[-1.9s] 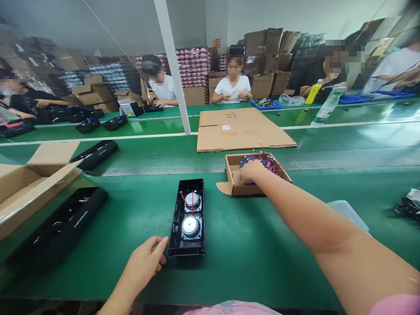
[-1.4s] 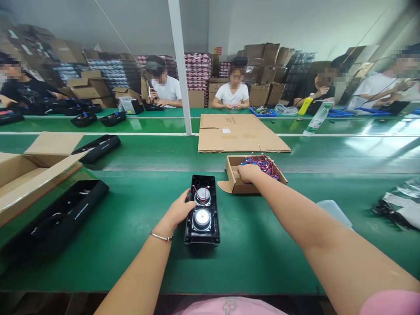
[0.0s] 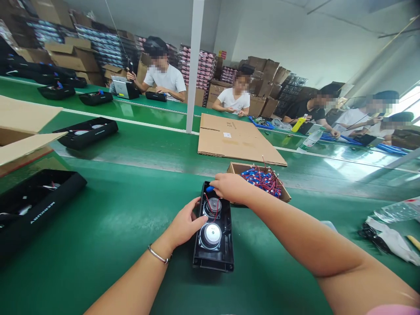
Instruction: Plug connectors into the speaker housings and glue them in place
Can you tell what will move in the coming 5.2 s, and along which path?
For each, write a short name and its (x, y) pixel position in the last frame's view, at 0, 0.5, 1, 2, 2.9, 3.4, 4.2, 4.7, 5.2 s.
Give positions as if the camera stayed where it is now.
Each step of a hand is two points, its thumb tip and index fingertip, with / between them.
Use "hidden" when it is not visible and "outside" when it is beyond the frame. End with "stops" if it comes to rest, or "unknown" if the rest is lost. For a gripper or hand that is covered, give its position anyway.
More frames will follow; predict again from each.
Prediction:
translucent glue squeeze bottle: (329, 226) (329, 226) (329, 226) (327, 226) (230, 176) (223, 180) (219, 182) (222, 182) (227, 178)
right hand: (215, 189)/(214, 188) (212, 187)/(206, 185) (212, 189)/(206, 188) (320, 228)/(327, 225) (218, 183)/(222, 167) (213, 185)/(216, 171) (211, 187)/(213, 173) (213, 189)/(216, 174) (219, 183)/(221, 170)

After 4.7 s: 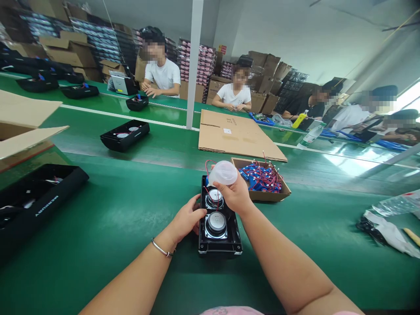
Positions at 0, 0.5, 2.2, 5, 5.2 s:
black speaker housing: (219, 218) hidden (214, 216) (236, 131) (236, 131)
black speaker housing: (125, 136) (125, 136) (125, 136) (207, 165) (214, 196)
blue connector with red wires: (207, 180) hidden (206, 181) (239, 125) (239, 125)
translucent glue squeeze bottle: (224, 174) (229, 170) (300, 156) (323, 213) (323, 213)
right hand: (214, 182)/(217, 167) (220, 176)/(222, 163) (283, 166)/(297, 144) (276, 188)/(271, 184) (257, 185)/(250, 184)

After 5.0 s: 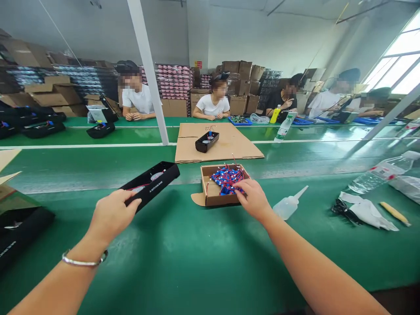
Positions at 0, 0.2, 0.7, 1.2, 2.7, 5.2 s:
black speaker housing: (148, 185) (149, 213) (155, 227) (170, 233) (155, 239) (170, 234)
blue connector with red wires: hidden hidden (217, 189) (202, 171) (172, 192) (173, 196)
left hand: (137, 200)/(136, 198) (144, 229)/(145, 228) (154, 221)/(151, 210) (168, 228)/(168, 213) (165, 232)/(169, 210) (164, 230)/(167, 210)
right hand: (237, 190)/(233, 187) (223, 190)/(217, 190) (224, 193)/(219, 194) (205, 172)/(204, 163) (176, 195)/(172, 188) unknown

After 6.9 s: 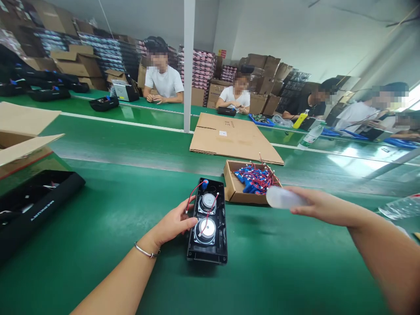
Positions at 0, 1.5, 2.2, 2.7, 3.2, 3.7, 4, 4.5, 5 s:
black speaker housing: (208, 220) (209, 224) (208, 223) (206, 224) (204, 223) (200, 221) stops
blue connector with red wires: (205, 185) hidden hidden hidden (199, 184) stops
translucent glue squeeze bottle: (284, 199) (202, 176) (201, 178) (206, 180) (210, 179) (217, 177) (220, 176) (222, 174) (223, 172)
left hand: (198, 219)/(195, 197) (199, 219)/(197, 197) (198, 218)/(197, 197) (197, 217)/(196, 198) (193, 215)/(195, 197) (188, 214)/(195, 198) stops
right hand: (293, 210)/(282, 195) (199, 183)/(198, 170) (198, 184)/(195, 172) (201, 186)/(201, 176) (204, 186)/(205, 176) (208, 183)/(209, 174) (210, 184)/(211, 174) (214, 180)/(214, 170) (216, 177)/(216, 167)

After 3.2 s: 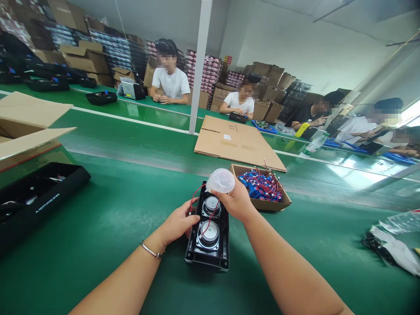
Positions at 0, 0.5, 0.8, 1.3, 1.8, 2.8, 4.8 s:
black speaker housing: (209, 226) (205, 224) (205, 223) (204, 223) (204, 223) (203, 218) (228, 136)
blue connector with red wires: (205, 186) (203, 186) (203, 185) (202, 186) (203, 187) (199, 183) (227, 128)
translucent glue squeeze bottle: (220, 182) (227, 180) (229, 179) (232, 177) (233, 176) (322, 177) hidden
left hand: (199, 217)/(200, 199) (194, 216)/(200, 200) (194, 216)/(200, 200) (193, 216)/(200, 201) (193, 216)/(200, 200) (192, 210)/(191, 195) (183, 200)/(174, 194)
right hand: (213, 188)/(214, 178) (217, 186)/(217, 176) (218, 187)/(219, 177) (223, 183)/(222, 173) (225, 180)/(224, 170) (317, 188)/(326, 176) (221, 145)/(224, 142)

